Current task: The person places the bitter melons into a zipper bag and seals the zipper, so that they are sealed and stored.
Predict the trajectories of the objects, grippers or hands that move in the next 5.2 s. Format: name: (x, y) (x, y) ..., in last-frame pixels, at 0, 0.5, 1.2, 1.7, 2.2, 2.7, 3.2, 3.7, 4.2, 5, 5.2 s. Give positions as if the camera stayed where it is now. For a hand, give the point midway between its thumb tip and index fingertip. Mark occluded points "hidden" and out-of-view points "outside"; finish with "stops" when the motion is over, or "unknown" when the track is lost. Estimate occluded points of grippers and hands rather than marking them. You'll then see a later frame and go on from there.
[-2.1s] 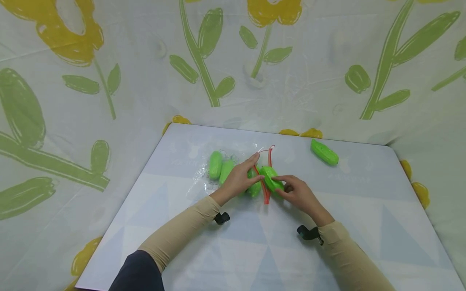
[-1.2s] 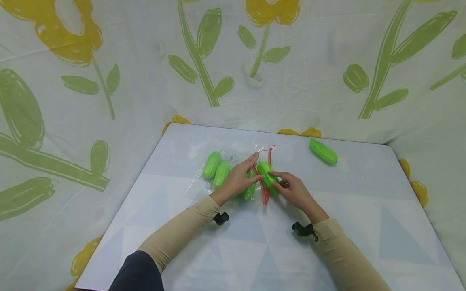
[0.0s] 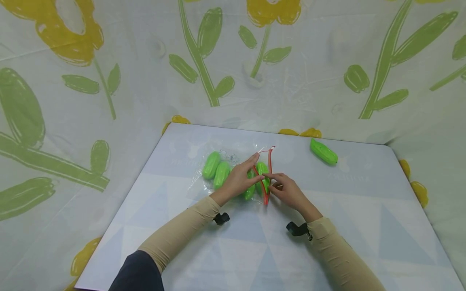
green bitter melon: (324, 153) (324, 153) (324, 153) (324, 153) (324, 153) (324, 153) (323, 152) (323, 152) (321, 156) (312, 170) (307, 173)
right hand: (264, 182) (264, 184) (268, 183) (279, 180) (298, 170) (316, 161) (327, 158) (327, 156) (326, 161) (316, 178) (312, 182)

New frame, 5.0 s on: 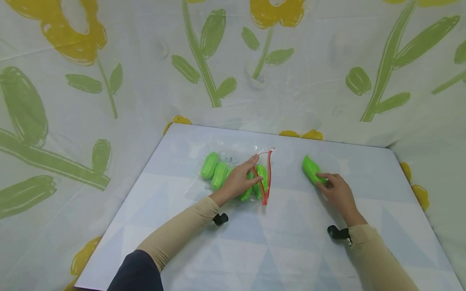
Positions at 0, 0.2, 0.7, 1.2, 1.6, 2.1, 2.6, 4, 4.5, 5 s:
green bitter melon: (313, 172) (308, 175) (299, 181) (297, 181) (293, 178) (283, 176) (276, 178) (275, 173) (273, 171) (270, 169)
right hand: (317, 179) (313, 184) (304, 190) (304, 190) (300, 188) (290, 186) (284, 188) (281, 182) (278, 177) (273, 173)

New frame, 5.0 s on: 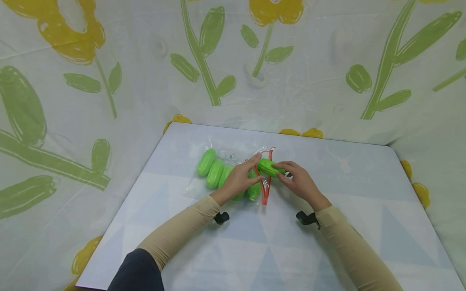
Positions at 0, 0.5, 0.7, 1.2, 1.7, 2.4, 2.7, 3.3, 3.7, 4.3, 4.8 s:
green bitter melon: (253, 185) (253, 185) (253, 185) (253, 185) (253, 185) (253, 185) (253, 185) (253, 185) (262, 180) (259, 182) (254, 183)
green bitter melon: (270, 168) (267, 166) (266, 165) (263, 165) (262, 163) (258, 161) (258, 161) stops

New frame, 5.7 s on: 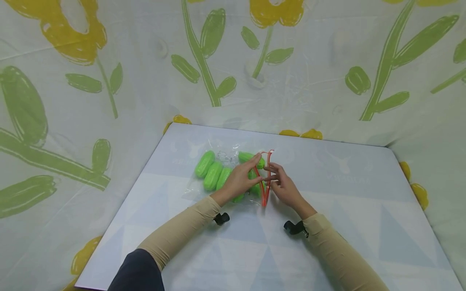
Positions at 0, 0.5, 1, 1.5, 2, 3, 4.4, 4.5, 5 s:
right hand: (268, 173) (267, 174) (267, 175) (271, 173) (274, 170) (275, 155) (272, 155) stops

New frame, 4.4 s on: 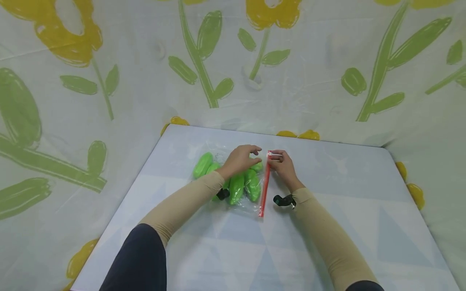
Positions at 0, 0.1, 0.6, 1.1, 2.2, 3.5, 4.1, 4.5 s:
left hand: (261, 155) (261, 154) (263, 150) (264, 151) (265, 150) (264, 146) stops

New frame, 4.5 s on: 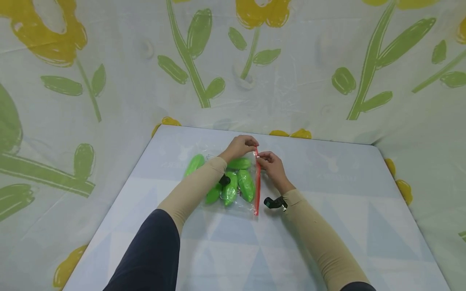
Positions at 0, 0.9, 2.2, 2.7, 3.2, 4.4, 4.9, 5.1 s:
left hand: (256, 147) (256, 144) (252, 140) (251, 139) (251, 139) (253, 141) (254, 145) (254, 145)
right hand: (256, 156) (257, 158) (259, 185) (261, 197) (261, 205) (260, 186) (257, 181) (257, 181)

